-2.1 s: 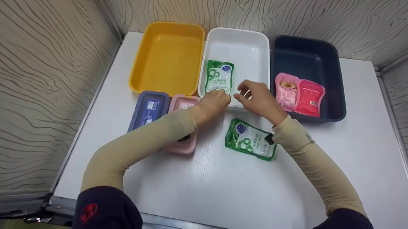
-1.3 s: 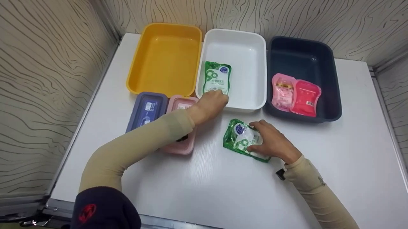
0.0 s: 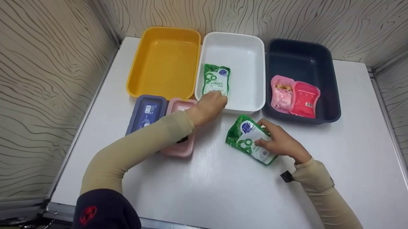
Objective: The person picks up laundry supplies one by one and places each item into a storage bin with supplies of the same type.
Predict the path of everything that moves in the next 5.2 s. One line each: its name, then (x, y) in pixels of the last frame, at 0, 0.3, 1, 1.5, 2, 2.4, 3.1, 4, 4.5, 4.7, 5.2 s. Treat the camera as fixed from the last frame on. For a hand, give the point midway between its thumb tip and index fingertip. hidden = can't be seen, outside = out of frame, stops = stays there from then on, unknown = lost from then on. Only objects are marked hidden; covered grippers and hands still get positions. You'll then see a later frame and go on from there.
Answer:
green and white detergent pouch: (252, 139) (254, 131) (254, 113) (252, 96) (248, 82) (246, 77) (242, 82) (240, 83) (241, 84) stops
left hand: (227, 109) (225, 110) (227, 109) (228, 109) (228, 109) (228, 109) (228, 109) (228, 109) (227, 109) (227, 110) (220, 118)
right hand: (259, 141) (262, 133) (264, 116) (264, 99) (260, 86) (258, 81) (253, 84) (251, 85) (252, 83) (254, 81) (246, 80)

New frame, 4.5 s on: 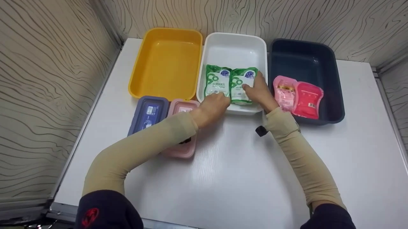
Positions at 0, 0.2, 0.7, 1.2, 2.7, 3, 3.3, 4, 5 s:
pink laundry pod box: (183, 109) (183, 109) (183, 109) (183, 109) (182, 127) (183, 127) (186, 127) (194, 129) (200, 130)
left hand: (229, 110) (228, 111) (222, 119) (210, 106) (193, 162) (194, 161) (194, 162) (191, 162) (181, 150)
right hand: (254, 83) (257, 82) (248, 80) (231, 87) (203, 109) (205, 110) (210, 112) (221, 119) (231, 124)

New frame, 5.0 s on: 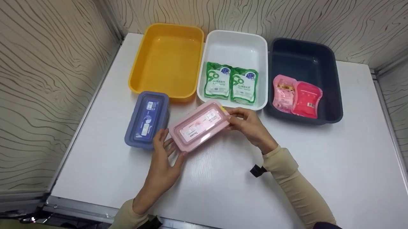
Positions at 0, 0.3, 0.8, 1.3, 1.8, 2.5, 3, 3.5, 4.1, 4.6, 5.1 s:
pink laundry pod box: (200, 127) (201, 127) (207, 127) (207, 128) (207, 127) (209, 125) (209, 116) (199, 102) (189, 84) (179, 69) (171, 58)
left hand: (180, 146) (180, 148) (187, 145) (185, 137) (187, 138) (185, 133) (184, 122) (173, 105) (162, 84) (156, 67) (150, 56)
right hand: (230, 121) (232, 122) (240, 130) (240, 134) (238, 127) (240, 127) (243, 120) (241, 103) (230, 88) (218, 77) (205, 68)

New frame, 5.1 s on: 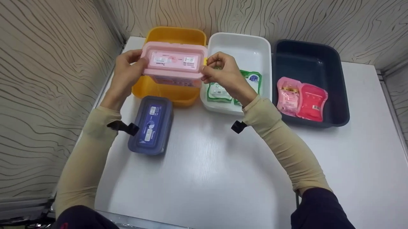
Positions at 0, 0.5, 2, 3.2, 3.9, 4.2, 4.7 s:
pink laundry pod box: (174, 63) (168, 61) (173, 66) (173, 57) (175, 50) stops
left hand: (152, 60) (148, 59) (170, 70) (178, 66) (180, 57) stops
right hand: (208, 72) (199, 68) (197, 75) (193, 105) stops

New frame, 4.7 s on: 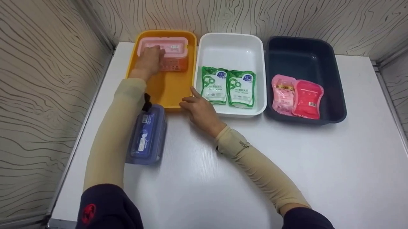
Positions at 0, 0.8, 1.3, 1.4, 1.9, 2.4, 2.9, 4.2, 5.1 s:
left hand: (171, 60) (159, 85) (138, 134) (138, 142) (133, 152) (130, 149) (127, 148) (140, 156) (132, 145)
right hand: (187, 111) (179, 110) (168, 113) (167, 114) (166, 116) (168, 117) (169, 119) (181, 131) (183, 139)

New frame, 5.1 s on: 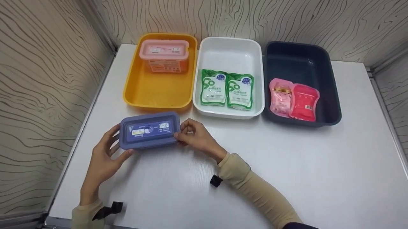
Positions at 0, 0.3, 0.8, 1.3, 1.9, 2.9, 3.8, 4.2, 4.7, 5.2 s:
blue laundry pod box: (150, 131) (150, 130) (150, 131) (148, 129) (145, 120) (149, 91) (156, 75) (158, 76) (159, 80) (160, 81)
left hand: (132, 143) (129, 138) (128, 139) (127, 135) (122, 127) (124, 98) (135, 75) (137, 75) (140, 78) (141, 80)
right hand: (182, 139) (182, 131) (182, 130) (181, 130) (180, 122) (184, 95) (187, 82) (188, 84) (188, 87) (187, 89)

